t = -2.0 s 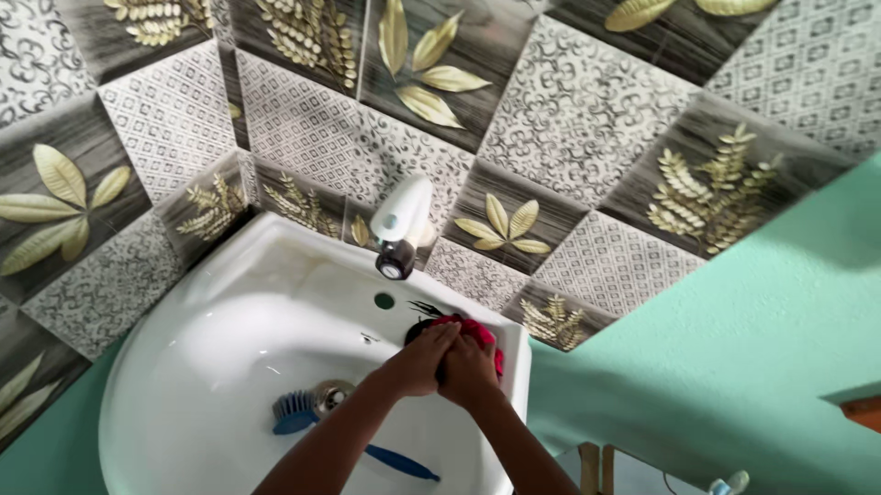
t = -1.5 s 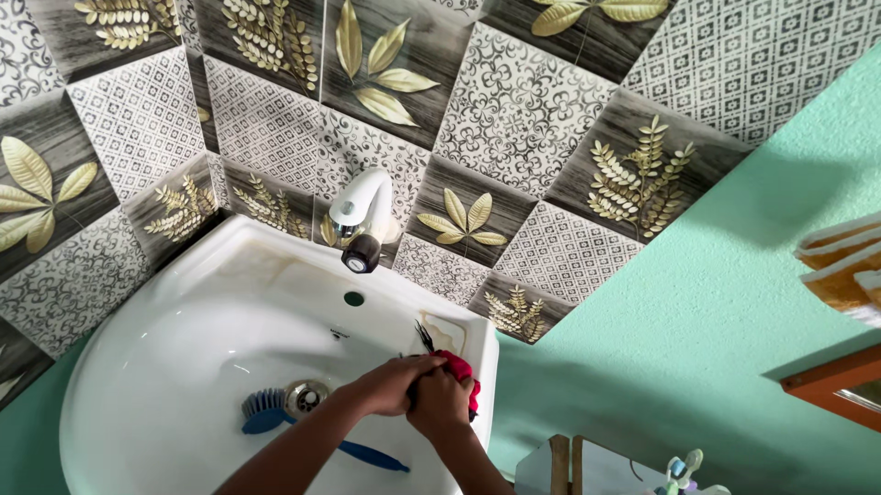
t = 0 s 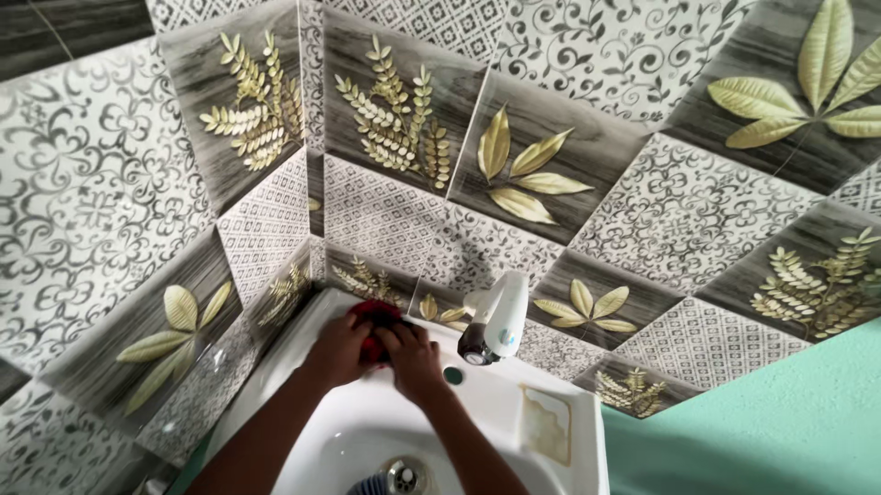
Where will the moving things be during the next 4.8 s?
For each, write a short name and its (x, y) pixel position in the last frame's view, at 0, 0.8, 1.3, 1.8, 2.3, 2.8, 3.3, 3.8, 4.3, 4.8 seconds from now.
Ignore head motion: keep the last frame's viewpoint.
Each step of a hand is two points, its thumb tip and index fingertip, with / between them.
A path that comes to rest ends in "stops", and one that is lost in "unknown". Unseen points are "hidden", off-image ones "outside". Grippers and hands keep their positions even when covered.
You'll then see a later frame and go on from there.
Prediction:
red and black cloth: (373, 330) (536, 408) (540, 444) outside (362, 374) (343, 373) stops
blue scrub brush: (369, 487) (369, 487) (369, 487) (369, 487) outside (454, 453) (452, 430) (455, 425) (440, 424) (450, 415)
left hand: (378, 364)/(370, 328) (514, 416)/(511, 397) (527, 467)/(513, 429) outside (345, 404)/(342, 331) (438, 480)/(454, 471) (482, 454)/(492, 447) (490, 463)/(489, 446) (463, 465)/(474, 452) (475, 449)/(480, 448)
right hand: (394, 362)/(380, 329) (522, 449)/(538, 404) (536, 467)/(541, 434) outside outside (485, 492)/(488, 480) (498, 448)/(495, 429) (514, 434)/(516, 428) (496, 429)/(494, 423) (510, 430)/(509, 422)

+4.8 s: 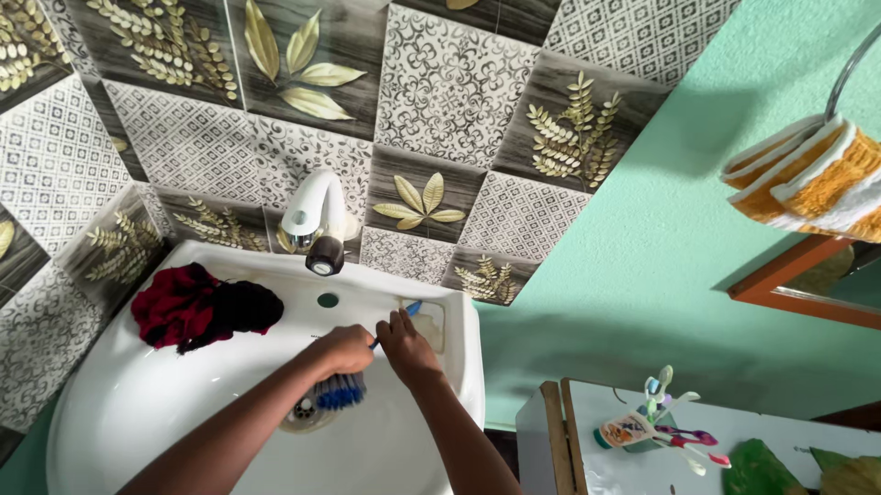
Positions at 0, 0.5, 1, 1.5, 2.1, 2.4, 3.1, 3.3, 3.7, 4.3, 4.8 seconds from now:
blue scrub brush: (366, 353) (371, 344) (387, 328) (384, 331) (345, 362) (361, 377) (410, 276) (431, 268) (443, 269) (430, 267) (381, 277)
left hand: (356, 358)/(365, 358) (358, 354)/(371, 350) (365, 337)/(366, 343) (371, 352)/(371, 353) (348, 362)/(342, 371) (368, 368)/(361, 380) (419, 283)/(410, 289) (436, 273)/(425, 276) (449, 276)/(441, 275) (439, 274)/(428, 277) (401, 281)/(396, 289)
right hand: (392, 336)/(388, 329) (400, 330)/(400, 327) (403, 330)/(398, 322) (402, 333)/(399, 324) (382, 354)/(390, 330) (393, 364)/(383, 343) (408, 311)/(412, 307) (419, 298)/(422, 295) (429, 300)/(431, 289) (423, 310)/(427, 298) (406, 325)/(414, 309)

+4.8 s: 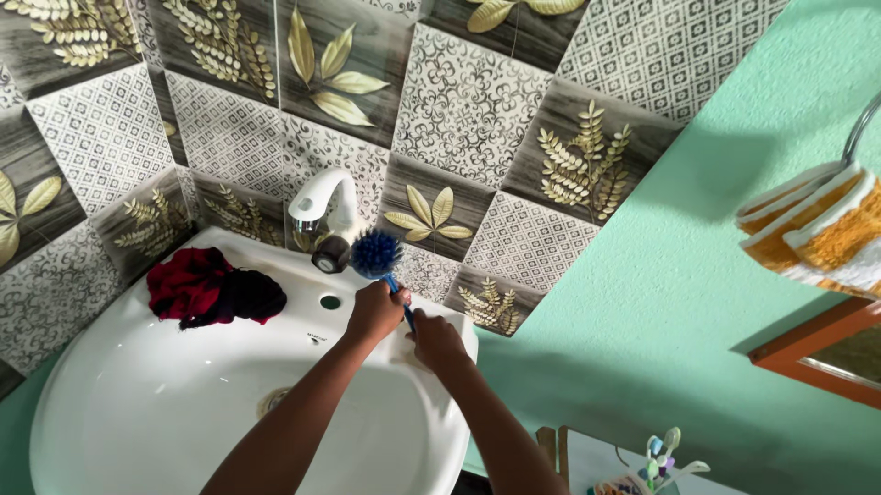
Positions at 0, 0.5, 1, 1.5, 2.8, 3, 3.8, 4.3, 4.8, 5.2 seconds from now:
blue scrub brush: (392, 285) (392, 280) (419, 274) (420, 276) (426, 281) (432, 281) (451, 276) (448, 278) (445, 274) (456, 279)
left hand: (409, 290)/(404, 298) (407, 283)/(400, 288) (431, 282)/(419, 288) (432, 280)/(423, 283) (436, 286)/(426, 285) (438, 288)/(429, 286) (453, 288)/(446, 287) (452, 291)/(443, 289) (451, 284)/(440, 284) (448, 292)/(450, 283)
right hand: (408, 337)/(419, 323) (411, 327)/(424, 317) (426, 319)/(434, 306) (421, 332)/(434, 324) (429, 334)/(433, 317) (428, 323)/(437, 312) (437, 324)/(444, 316) (435, 330)/(442, 318) (437, 320)/(443, 308) (425, 321)/(428, 311)

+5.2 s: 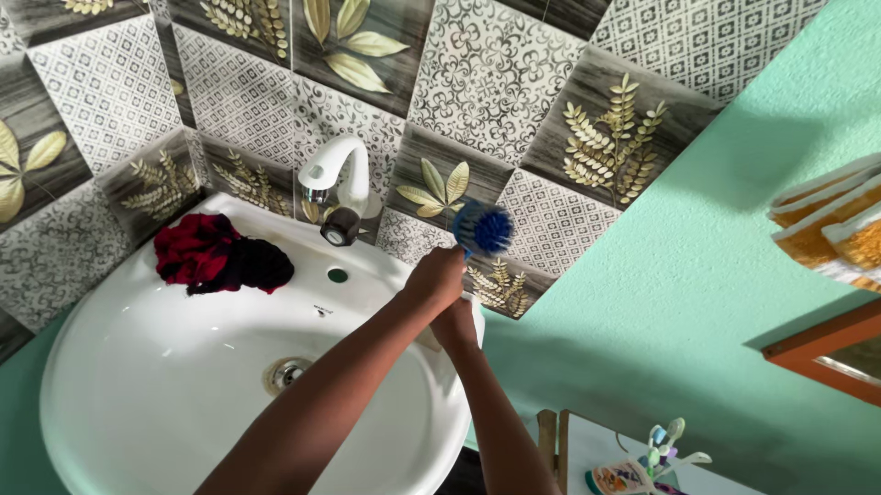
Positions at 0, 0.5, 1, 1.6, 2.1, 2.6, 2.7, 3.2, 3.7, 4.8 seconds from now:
blue scrub brush: (465, 258) (447, 260) (438, 253) (465, 250) (460, 249) (428, 256) (435, 257) (458, 262) (468, 283) (460, 258)
left hand: (457, 271)/(459, 262) (442, 279)/(435, 269) (432, 262)/(436, 262) (467, 259)/(463, 259) (460, 260)/(455, 257) (436, 265)/(433, 265) (440, 264)/(438, 260) (453, 276)/(448, 273) (461, 291)/(455, 291) (460, 272)/(452, 269)
right hand: (433, 300)/(437, 290) (420, 306)/(422, 304) (423, 277)/(432, 269) (447, 290)/(452, 284) (443, 289)/(450, 283) (432, 288)/(438, 282) (434, 288)/(440, 282) (438, 300)/(446, 296) (447, 310)/(458, 306) (440, 293)/(444, 282)

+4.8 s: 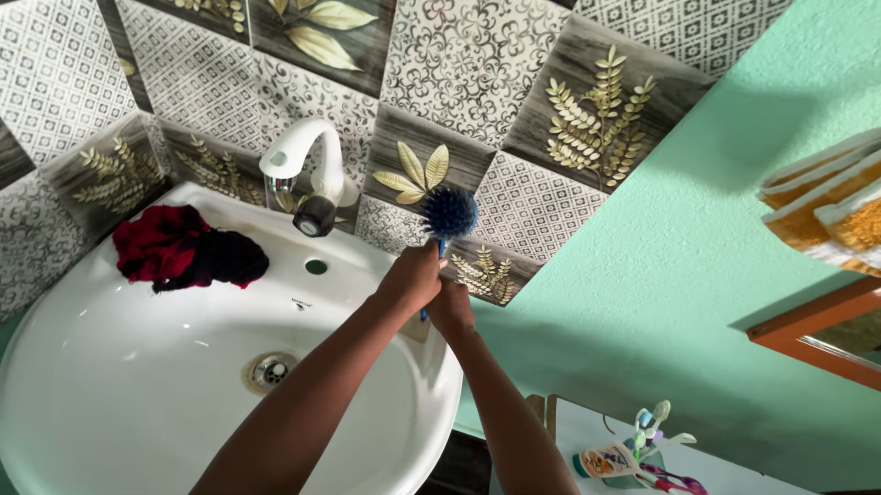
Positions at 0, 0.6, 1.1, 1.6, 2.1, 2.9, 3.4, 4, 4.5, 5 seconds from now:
blue scrub brush: (442, 247) (441, 244) (430, 245) (437, 245) (448, 245) (455, 245) (441, 239) (458, 246) (456, 255) (463, 248)
left hand: (442, 263)/(434, 260) (443, 265)/(435, 258) (437, 258)/(428, 255) (440, 261)/(434, 255) (448, 266)/(441, 258) (447, 271)/(442, 263) (442, 262)/(434, 256) (449, 276)/(445, 262) (450, 277)/(447, 261) (454, 273)/(453, 255)
right hand: (422, 284)/(426, 272) (427, 287)/(431, 276) (425, 282)/(428, 271) (422, 296)/(430, 279) (424, 295)/(430, 291) (414, 299)/(421, 291) (411, 297)/(416, 287) (415, 299)/(424, 289) stops

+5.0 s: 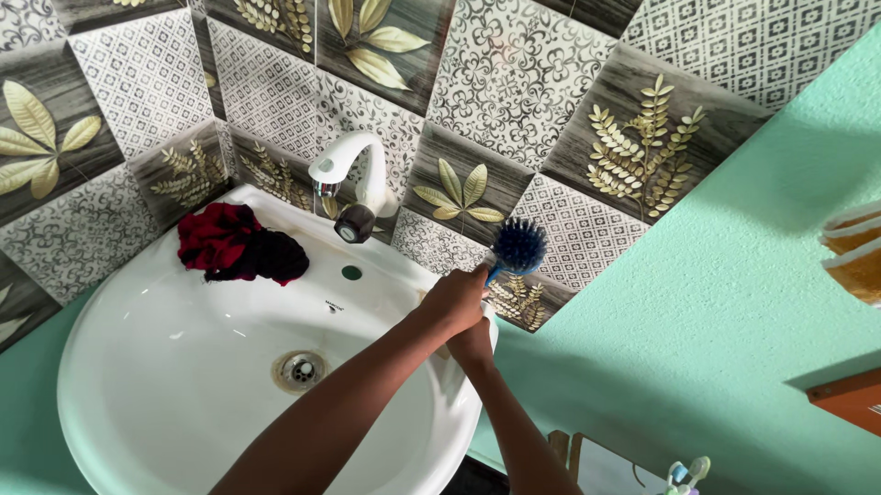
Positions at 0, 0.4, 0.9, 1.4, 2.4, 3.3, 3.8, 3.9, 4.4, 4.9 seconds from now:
blue scrub brush: (493, 274) (493, 270) (483, 267) (477, 265) (511, 276) (497, 270) (508, 276) (509, 279) (509, 280) (494, 264)
left hand: (480, 296)/(481, 278) (478, 295)/(480, 278) (474, 291)/(470, 279) (469, 286)/(466, 272) (493, 301)/(496, 287) (482, 292)/(484, 269) (493, 286)/(490, 276) (495, 288)/(493, 276) (494, 288)/(491, 277) (479, 293)/(475, 272)
right hand: (444, 316)/(455, 307) (443, 315)/(451, 310) (439, 309)/(447, 302) (446, 306)/(451, 304) (458, 327)/(466, 319) (453, 303)/(461, 289) (458, 301)/(462, 287) (459, 296)/(466, 282) (471, 287)/(465, 277) (452, 298)/(458, 294)

